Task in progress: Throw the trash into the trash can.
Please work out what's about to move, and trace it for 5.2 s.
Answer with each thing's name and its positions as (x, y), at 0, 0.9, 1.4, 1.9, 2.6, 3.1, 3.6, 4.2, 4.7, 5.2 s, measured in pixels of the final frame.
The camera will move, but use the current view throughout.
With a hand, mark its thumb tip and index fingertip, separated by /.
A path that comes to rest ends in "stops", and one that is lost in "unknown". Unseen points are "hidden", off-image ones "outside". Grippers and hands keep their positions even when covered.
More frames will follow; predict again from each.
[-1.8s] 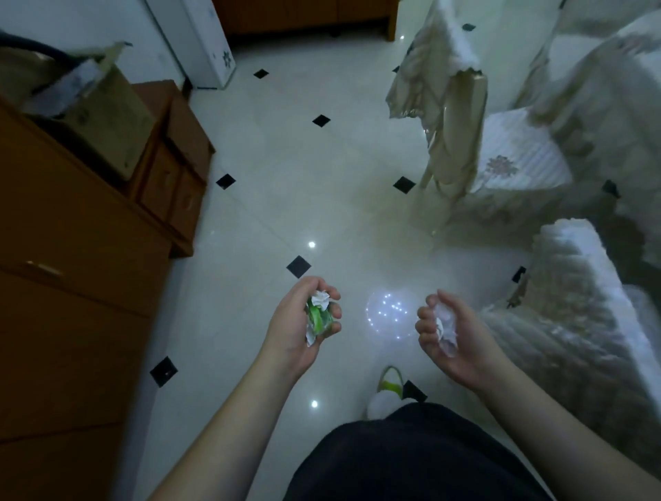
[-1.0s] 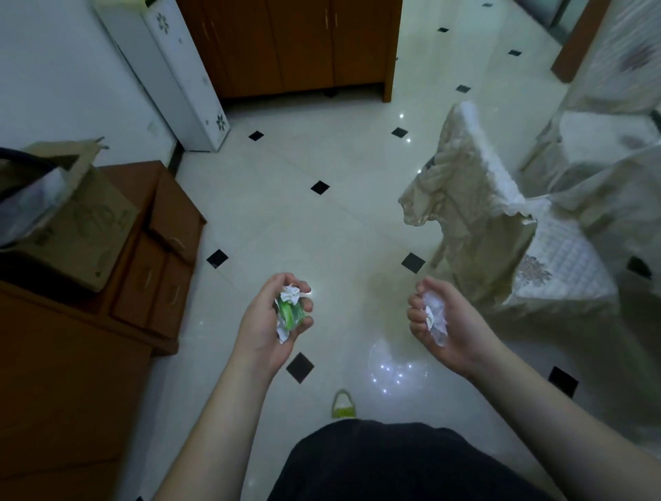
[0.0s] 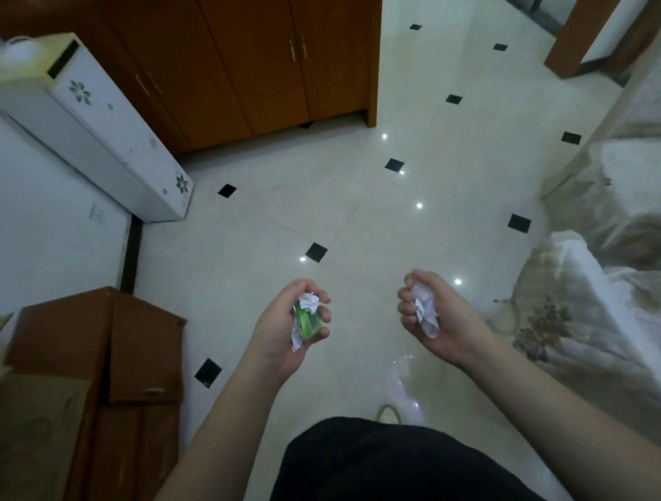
crumpled green and white wrapper: (305, 320) (359, 98) (454, 21) outside outside outside outside outside outside outside
crumpled white tissue: (426, 310) (435, 119) (522, 41) outside outside outside outside outside outside outside
left hand: (313, 287)/(315, 295) (373, 85)/(372, 85) (469, 11)/(470, 12) outside outside outside outside outside outside outside
right hand: (407, 274)/(411, 287) (437, 100)/(434, 103) (527, 23)/(524, 25) outside outside outside outside outside outside outside

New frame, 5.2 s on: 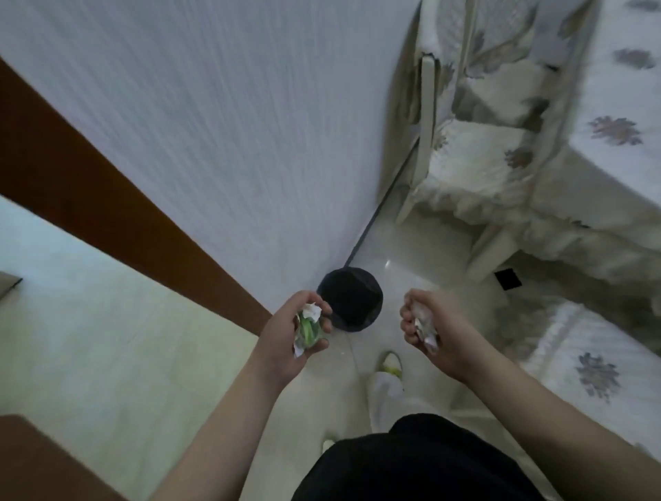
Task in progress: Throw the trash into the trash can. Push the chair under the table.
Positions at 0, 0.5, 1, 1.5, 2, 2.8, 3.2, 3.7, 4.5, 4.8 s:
crumpled green and white wrapper: (307, 329) (350, 234) (339, 249) (340, 269) (339, 284) hidden hidden hidden hidden hidden
crumpled white tissue: (424, 326) (424, 230) (388, 243) (371, 270) (358, 291) hidden hidden hidden hidden hidden
left hand: (319, 297)/(324, 306) (357, 215)/(362, 219) (346, 237)/(349, 239) (340, 258)/(341, 260) (341, 285)/(341, 282) (346, 286)/(344, 278) (355, 275)/(353, 262) (380, 245)/(373, 223) (438, 287)/(443, 253) (562, 390)/(577, 340)
right hand: (405, 296)/(409, 305) (408, 215)/(410, 218) (378, 231)/(379, 233) (364, 260)/(364, 263) (352, 290)/(358, 280) (362, 289)/(361, 275) (379, 276)/(376, 257) (424, 251)/(418, 227) (539, 329)/(560, 289) outside

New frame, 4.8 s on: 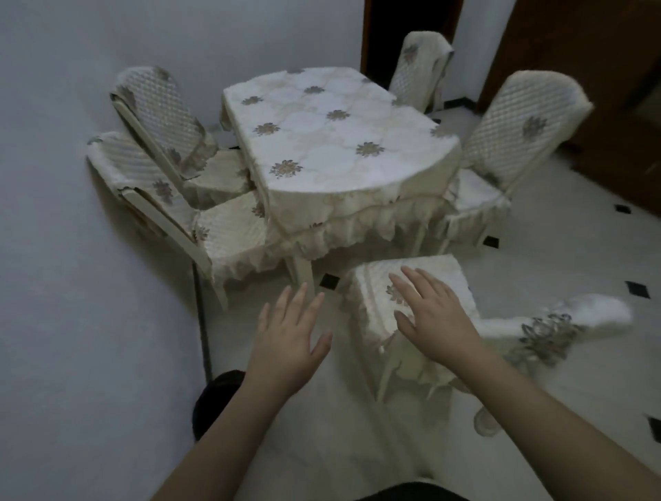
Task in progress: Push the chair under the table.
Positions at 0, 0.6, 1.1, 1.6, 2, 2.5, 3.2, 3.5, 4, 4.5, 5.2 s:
dining chair with quilted floral cover: (470, 325) (470, 325) (470, 325) (512, 311) (513, 309) (504, 301) (480, 263) (485, 247) (482, 228) (457, 217) (454, 211)
left hand: (328, 329)/(319, 296) (548, 365)/(521, 296) (503, 356)/(496, 285) (490, 348)/(492, 294) (478, 344)/(465, 329) (463, 349)/(458, 336) (445, 283)/(439, 278) (453, 266)/(443, 260) (453, 247)/(444, 241) (424, 228)/(419, 222) (426, 219)/(416, 216)
right hand: (396, 310)/(394, 275) (625, 352)/(620, 313) (596, 346)/(592, 296) (577, 339)/(561, 312) (580, 342)/(567, 319) (570, 324)/(555, 308) (529, 263)/(521, 253) (530, 245)/(518, 235) (522, 221)/(511, 213) (489, 208)/(478, 198) (484, 199)/(474, 189)

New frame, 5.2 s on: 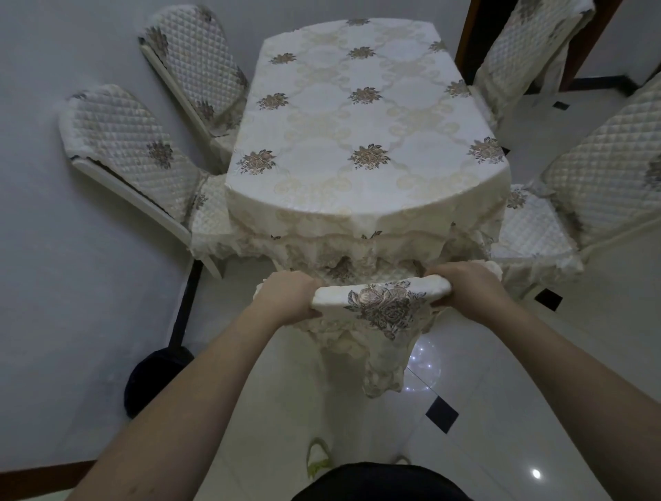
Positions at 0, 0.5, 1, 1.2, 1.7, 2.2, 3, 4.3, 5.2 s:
dining chair with quilted floral cover: (374, 308) (374, 313) (372, 314) (367, 306) (366, 310) (364, 304) (361, 315) (375, 308) (374, 313)
left hand: (323, 309)/(320, 295) (324, 305)/(325, 294) (319, 303)/(320, 295) (315, 302)/(318, 294) (321, 308)/(320, 300) (317, 309)/(322, 304) (320, 322)/(325, 319) (313, 327)/(316, 322) (314, 335)/(320, 320)
right hand: (432, 304)/(425, 282) (433, 313)/(429, 294) (426, 308)/(424, 287) (422, 305)/(419, 283) (425, 310)/(421, 287) (431, 310)/(421, 289) (435, 323)/(427, 304) (434, 337)/(435, 309) (432, 341)/(441, 301)

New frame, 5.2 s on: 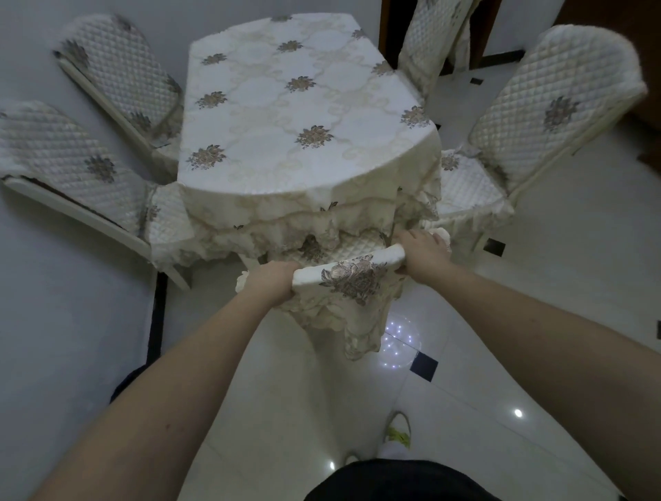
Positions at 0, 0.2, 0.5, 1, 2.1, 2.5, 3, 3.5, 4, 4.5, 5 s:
dining chair with quilted floral cover: (346, 284) (341, 286) (342, 292) (384, 254) stops
dining chair with quilted floral cover: (511, 155) (511, 155) (511, 155) (511, 155) (511, 155) (511, 155) (511, 155) (504, 142) (501, 147) (495, 154) (497, 161)
left hand: (291, 290)/(294, 278) (323, 299)/(321, 272) (419, 255)/(403, 243) (593, 231)/(581, 214) outside outside (649, 56)/(621, 49) (628, 58)/(598, 50) (621, 76)/(599, 69) (617, 79)/(601, 74) (609, 84)/(599, 84)
right hand: (394, 272)/(396, 238) (407, 273)/(409, 234) (479, 257)/(484, 222) outside outside outside outside (641, 24)/(629, 7) (598, 38)/(584, 22) (577, 54)/(564, 57) (574, 49)/(562, 57)

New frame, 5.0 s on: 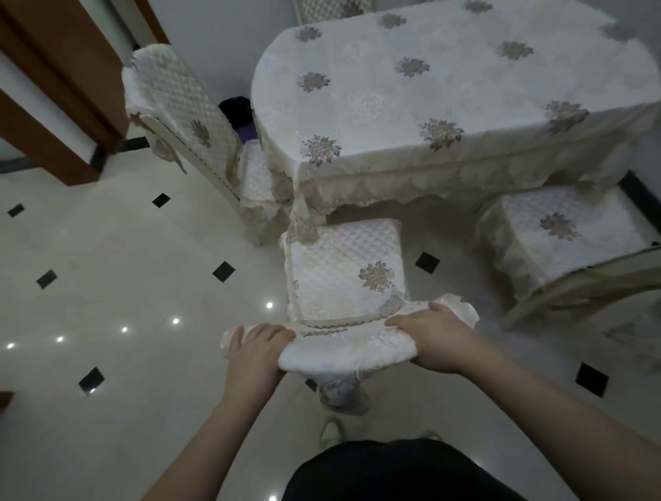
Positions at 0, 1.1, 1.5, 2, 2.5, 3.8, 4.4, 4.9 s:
dining chair with quilted floral cover: (346, 320) (350, 310) (348, 314) (356, 327) (391, 316) (399, 266) (394, 256) (392, 259)
left hand: (289, 365)/(294, 346) (282, 361)/(283, 353) (279, 352)/(282, 330) (282, 370)/(290, 370) (327, 351)/(340, 343) (378, 264)/(384, 253) (352, 228)/(357, 225) (354, 227)/(356, 222)
right hand: (400, 349)/(387, 325) (400, 344)/(393, 330) (419, 347)/(413, 327) (434, 377)/(435, 364) (503, 347)/(488, 331) (506, 250)/(493, 242) (471, 220)/(469, 218) (467, 217)/(456, 207)

